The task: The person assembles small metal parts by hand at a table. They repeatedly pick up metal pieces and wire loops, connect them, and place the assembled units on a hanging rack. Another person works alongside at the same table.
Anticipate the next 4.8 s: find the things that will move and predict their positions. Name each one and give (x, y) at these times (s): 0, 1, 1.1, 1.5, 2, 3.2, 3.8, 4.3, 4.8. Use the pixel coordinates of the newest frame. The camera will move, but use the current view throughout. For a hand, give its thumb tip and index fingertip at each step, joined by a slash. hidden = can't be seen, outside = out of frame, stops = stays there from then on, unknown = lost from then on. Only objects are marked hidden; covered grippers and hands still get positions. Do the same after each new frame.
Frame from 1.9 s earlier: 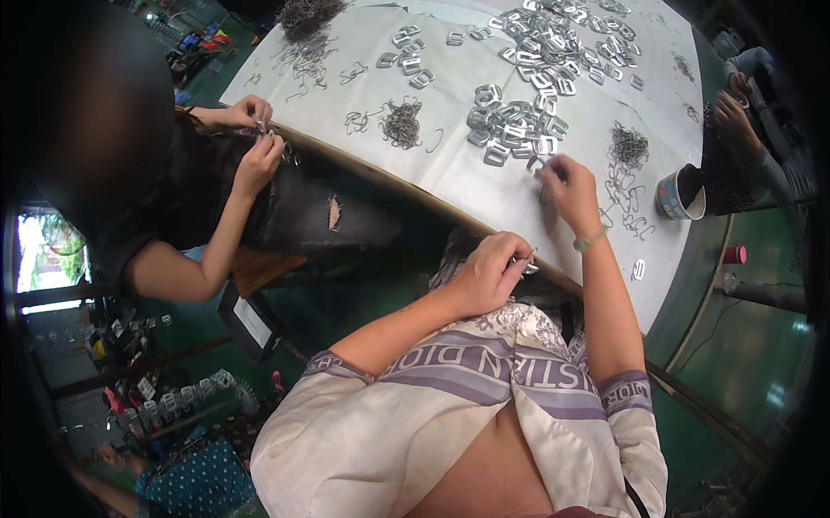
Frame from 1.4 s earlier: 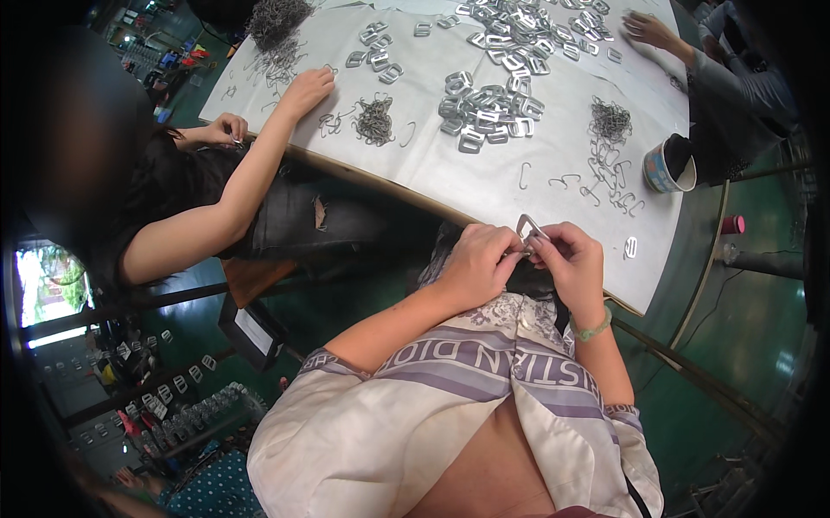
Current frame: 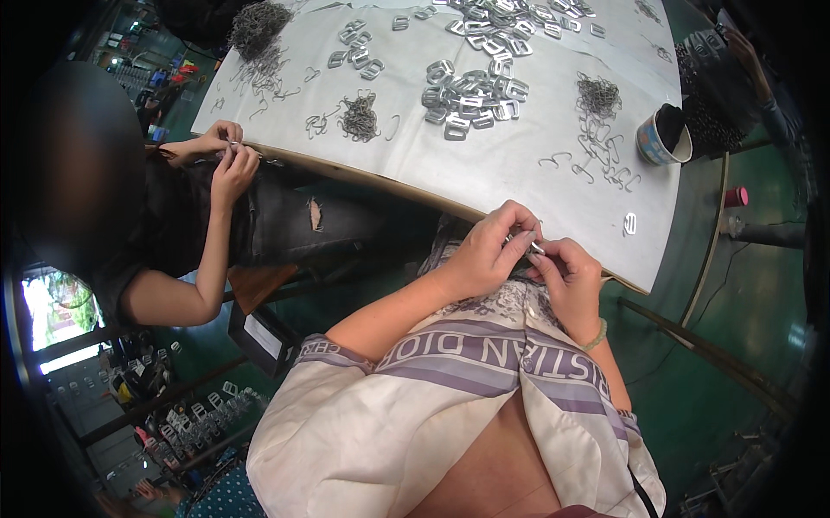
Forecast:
chain of linked metal buckles: (533, 249) (516, 236) (517, 233) (516, 233) (527, 255) (532, 252) (531, 245) (530, 258) (530, 242)
silver metal buckle: hidden (522, 162) (524, 179) (527, 221) hidden hidden hidden hidden hidden
silver metal buckle: hidden hidden hidden hidden hidden (517, 135) (517, 135) (517, 135) (544, 183)
left hand: (527, 239)/(529, 230) (508, 227)/(511, 218) (508, 224)/(511, 217) (505, 223)/(506, 206) (528, 130)/(518, 108) (522, 250)/(520, 241) (519, 246)/(522, 235) (525, 257)/(532, 249) (526, 240)/(529, 230)
right hand: (537, 256)/(538, 254) (537, 171)/(534, 169) (538, 188)/(537, 185) (541, 238)/(543, 232) (541, 272)/(543, 264) (541, 261)/(545, 254) (537, 256)/(540, 250) (526, 162)/(532, 147) (557, 180)/(551, 188)

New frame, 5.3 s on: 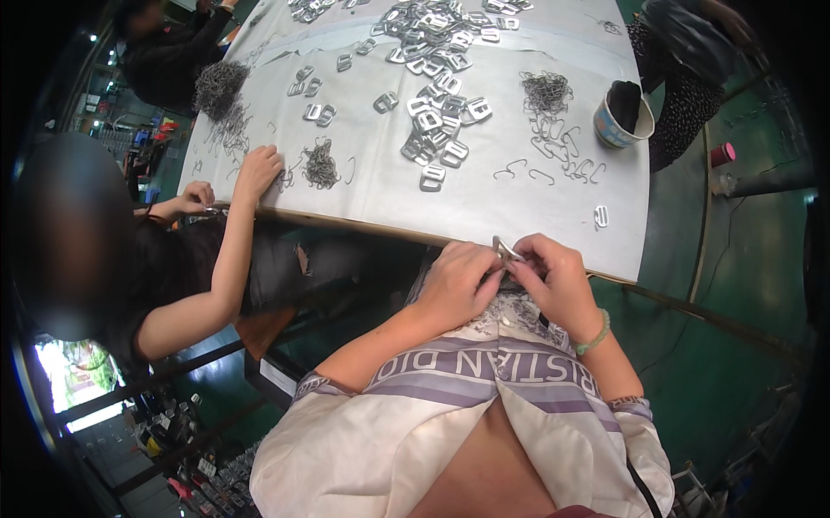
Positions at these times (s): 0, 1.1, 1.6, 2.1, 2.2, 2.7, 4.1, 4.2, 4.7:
chain of linked metal buckles: (503, 263) (510, 264) (500, 270) (497, 277) (498, 275) (485, 256) (524, 237) (527, 229) (526, 222)
silver metal buckle: (453, 154) (453, 154) (453, 154) (453, 154) (453, 154) (479, 208) hidden hidden hidden
left hand: (496, 274)/(496, 266) (504, 233)/(510, 230) (485, 268)/(492, 262) (482, 277)/(487, 273) (484, 277)/(488, 271) (477, 256)/(478, 248) (554, 175)/(553, 173) (556, 173)/(554, 170) (554, 163)/(549, 163)
right hand: (514, 263)/(519, 256) (520, 278)/(526, 268) (527, 242)/(529, 220) (480, 174)/(488, 151) (470, 160)/(475, 140) (493, 208)/(497, 198) (546, 230)/(549, 221) (550, 221)/(551, 211) (543, 224)/(544, 204)

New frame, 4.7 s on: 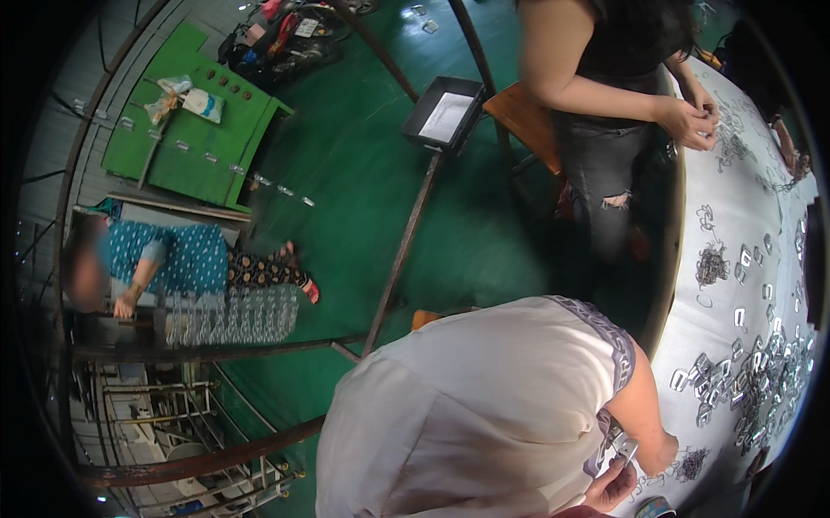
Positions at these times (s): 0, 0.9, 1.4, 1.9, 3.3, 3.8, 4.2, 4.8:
chain of linked metal buckles: (622, 448) (623, 456) (617, 452) (618, 450) (617, 442) (609, 438) stops
silver metal buckle: (678, 379) (678, 379) (678, 379) (678, 379) (624, 453) hidden hidden hidden
left hand: (646, 462)/(646, 456) (626, 453)/(633, 448) (622, 451)/(627, 449) (624, 444)/(629, 445) (650, 420)/(654, 424) (657, 433)/(659, 438) (666, 421)/(669, 416) (676, 431)/(675, 428)
right hand: (618, 464)/(630, 464) (613, 462)/(619, 463) (612, 456)/(618, 455) (662, 405)/(671, 406) (604, 456)/(611, 457) (594, 449)/(603, 450) stops

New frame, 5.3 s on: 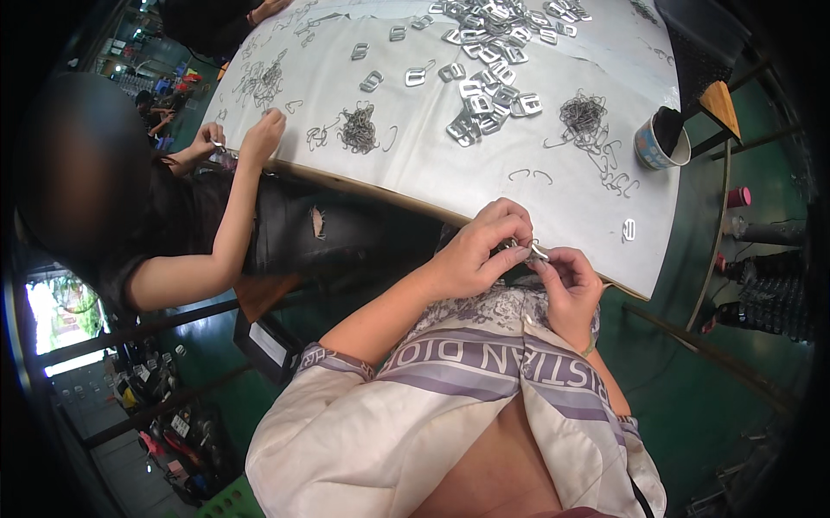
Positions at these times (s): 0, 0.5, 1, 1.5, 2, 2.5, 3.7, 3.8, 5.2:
chain of linked metal buckles: (534, 253) (528, 258) (529, 267) (529, 259) (523, 243) (526, 245) (514, 260) (518, 258) (521, 253)
silver metal buckle: (529, 105) (529, 105) (530, 101) (532, 137) (520, 213) (531, 237) hidden hidden hidden
left hand: (523, 250)/(523, 244) (518, 252)/(525, 246) (521, 261)/(524, 255) (521, 253)/(522, 245) (514, 237)/(511, 230) (508, 230)/(507, 223) (466, 151)/(459, 151) (468, 151)/(462, 154) (478, 145)/(472, 147)
right hand: (540, 263)/(543, 256) (553, 203)/(555, 193) (533, 105)/(529, 87) (533, 140)/(533, 126) (532, 215)/(535, 209) (540, 255)/(548, 249) (528, 274)/(535, 270) (531, 272)/(538, 269) (534, 267)/(542, 260)

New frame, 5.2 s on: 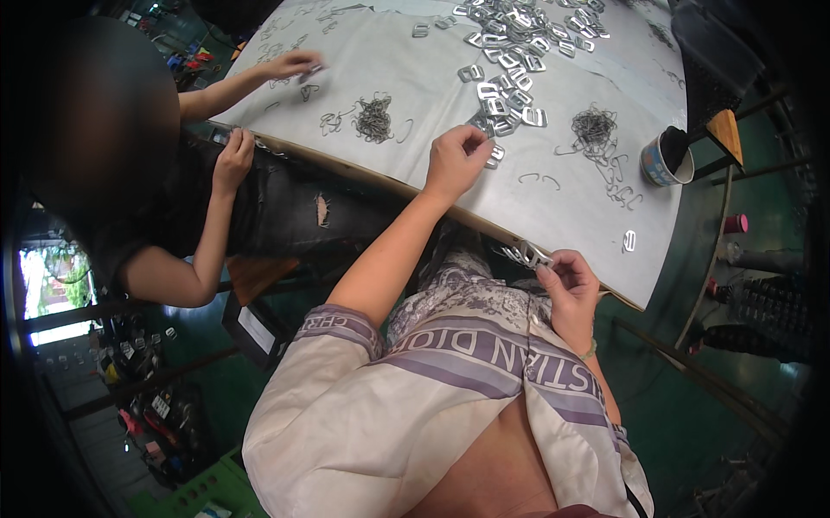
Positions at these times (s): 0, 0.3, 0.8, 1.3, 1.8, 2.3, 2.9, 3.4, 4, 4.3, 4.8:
chain of linked metal buckles: (527, 255) (536, 253) (540, 260) (529, 274) (526, 256) (537, 249) (544, 266) (547, 266) (563, 258) (563, 254) (557, 250)
silver metal buckle: (493, 155) (493, 155) (493, 155) (493, 153) (527, 200) (551, 236) hidden hidden hidden hidden hidden
bent wire hook: hidden hidden hidden hidden hidden hidden hidden hidden hidden (569, 182) (561, 239)
left hand: (492, 147)/(486, 148) (528, 241)/(520, 235) (528, 254)/(530, 250) (519, 267)/(522, 263) (518, 248)/(519, 243) (524, 253)/(526, 247) (522, 201)/(524, 168) (562, 192)/(577, 181) (576, 172)/(577, 168) (562, 189)/(561, 188) (553, 249)/(560, 240)
right hand: (538, 269)/(546, 264) (543, 266)/(551, 261) (542, 263)/(544, 263) (485, 163)/(496, 143) (538, 205)/(530, 205) (550, 251)/(549, 244) (551, 278)/(552, 269) (553, 278)/(555, 270) (573, 269)/(573, 261) (578, 259)/(576, 253) (565, 259)/(563, 253)

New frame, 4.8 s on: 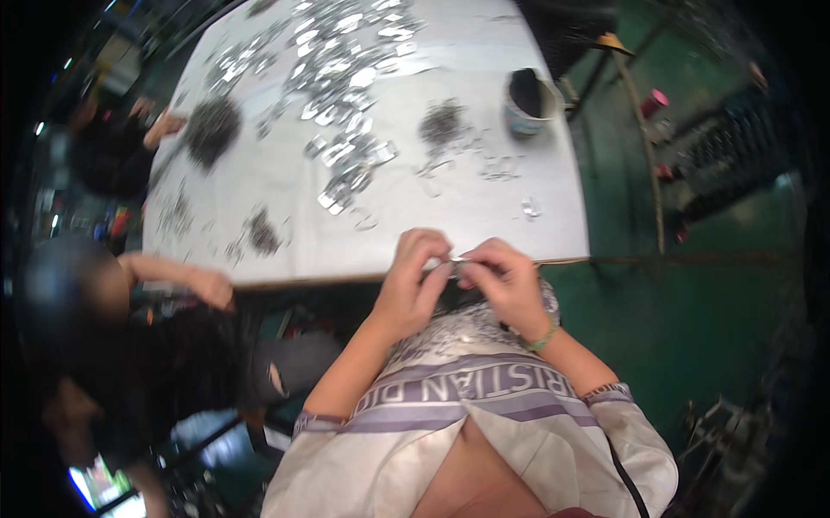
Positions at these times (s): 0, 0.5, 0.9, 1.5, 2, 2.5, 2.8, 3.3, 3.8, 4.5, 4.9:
chain of linked metal buckles: (453, 265) (444, 275) (443, 275) (401, 286) (363, 289) (343, 295) (330, 303) (273, 331) (208, 442) outside outside
bent wire hook: (447, 256) (442, 267) (439, 266) (367, 284) (310, 289) (282, 300) (255, 300) (215, 300) hidden hidden hidden
left hand: (446, 268)/(446, 257) (437, 271)/(438, 263) (432, 279)/(434, 271) (373, 288)/(367, 284) (313, 296)/(305, 292) (287, 306)/(279, 303) (287, 298)/(278, 290) (230, 313)/(223, 310) (120, 442)/(117, 441) unknown
right hand: (467, 268)/(463, 263) (449, 279)/(448, 273) (444, 282)/(445, 274) (424, 236)/(428, 230) (412, 237)/(417, 233) (414, 233)/(417, 231) (420, 225)/(421, 222) (419, 215)/(421, 213) (413, 231)/(401, 206) (420, 245)/(378, 220) (418, 247)/(380, 223)

